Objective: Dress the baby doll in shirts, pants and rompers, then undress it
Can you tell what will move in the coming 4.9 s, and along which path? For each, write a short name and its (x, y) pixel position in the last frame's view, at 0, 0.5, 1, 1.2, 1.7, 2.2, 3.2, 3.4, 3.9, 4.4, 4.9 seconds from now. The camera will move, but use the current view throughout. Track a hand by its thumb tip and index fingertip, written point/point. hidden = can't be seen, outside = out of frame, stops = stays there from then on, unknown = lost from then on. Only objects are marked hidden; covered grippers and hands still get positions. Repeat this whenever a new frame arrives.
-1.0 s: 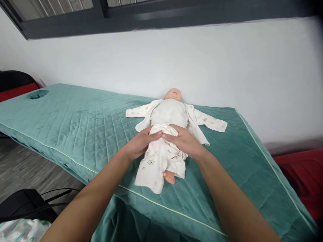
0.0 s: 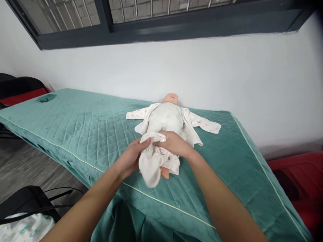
white printed baby pants: (156, 158) (158, 169) (153, 165) (155, 165) (154, 159) (156, 160) (156, 150) (157, 150) (158, 153) stops
left hand: (153, 139)/(159, 139) (148, 177)/(148, 170) (144, 166)/(142, 162) (148, 170)/(148, 162) (145, 156)/(141, 152) (151, 170)/(145, 149) (145, 143)/(143, 137) (145, 146)/(144, 138) (145, 119)/(146, 124) (146, 125)/(144, 126) (132, 117)/(130, 119)
right hand: (155, 142)/(154, 141) (157, 150)/(157, 150) (152, 154)/(157, 152) (152, 152)/(156, 152) (153, 152)/(153, 149) (155, 147)/(155, 145) (156, 138)/(155, 137) (164, 134)/(160, 134) (162, 138)/(160, 134) (161, 135)/(160, 134) unknown

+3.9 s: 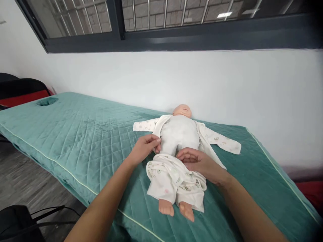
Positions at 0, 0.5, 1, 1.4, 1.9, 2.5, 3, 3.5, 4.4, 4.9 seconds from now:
white long-sleeved baby shirt: (204, 137) (204, 137) (205, 143) (206, 144) (207, 140) (208, 142) (209, 143) (209, 143) (210, 143) (213, 139)
left hand: (159, 137)/(159, 142) (155, 139)/(152, 141) (140, 131)/(138, 133) (136, 137)/(136, 133) (153, 146)/(155, 146) (158, 150)/(154, 156) (157, 145)/(154, 151) (166, 162)/(164, 161) (146, 145)/(143, 140) (160, 143)/(161, 141)

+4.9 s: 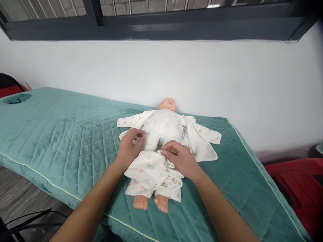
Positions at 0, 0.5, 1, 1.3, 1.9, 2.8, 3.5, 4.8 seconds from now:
white printed baby pants: (154, 175) (155, 168) (157, 163) (158, 162) (159, 163) (158, 166) (159, 164) (159, 160)
left hand: (142, 137)/(143, 136) (155, 144)/(148, 143) (146, 132)/(141, 136) (147, 134)/(145, 137) (145, 145)/(145, 142) (146, 147)/(150, 144) (145, 136)/(145, 135) (157, 124)/(152, 125)
right hand: (161, 150)/(164, 153) (171, 143)/(171, 143) (179, 139)/(181, 134) (180, 138)/(182, 136) (176, 148)/(178, 145) unknown

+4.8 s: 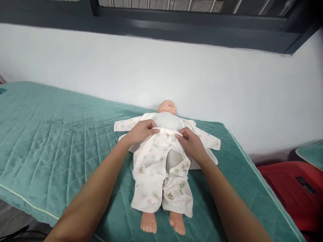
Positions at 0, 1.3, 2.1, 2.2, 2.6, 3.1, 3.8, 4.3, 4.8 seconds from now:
left hand: (160, 131)/(154, 132) (145, 138)/(146, 136) (149, 138)/(152, 137) (150, 136)/(154, 134) (151, 135)/(156, 134) (148, 131)/(150, 131) (157, 126)/(159, 126) (159, 124)/(156, 126) (157, 118)/(155, 122)
right hand: (177, 135)/(180, 138) (183, 146)/(186, 146) (184, 145)/(182, 145) (182, 143)/(179, 141) (181, 142)/(178, 136) (183, 141)/(180, 139) (180, 133)/(180, 131) (176, 131)/(182, 134) (183, 123)/(184, 128)

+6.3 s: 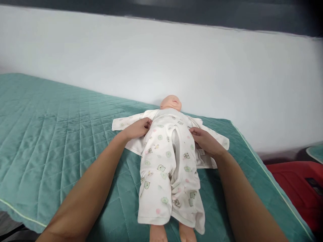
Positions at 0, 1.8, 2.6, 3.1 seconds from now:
right hand: (187, 135)/(189, 137) (187, 133)/(184, 127) unknown

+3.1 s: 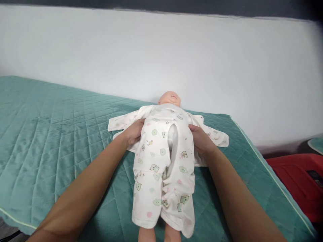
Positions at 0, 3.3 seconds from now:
left hand: (158, 125)/(160, 124) (149, 120)/(150, 117)

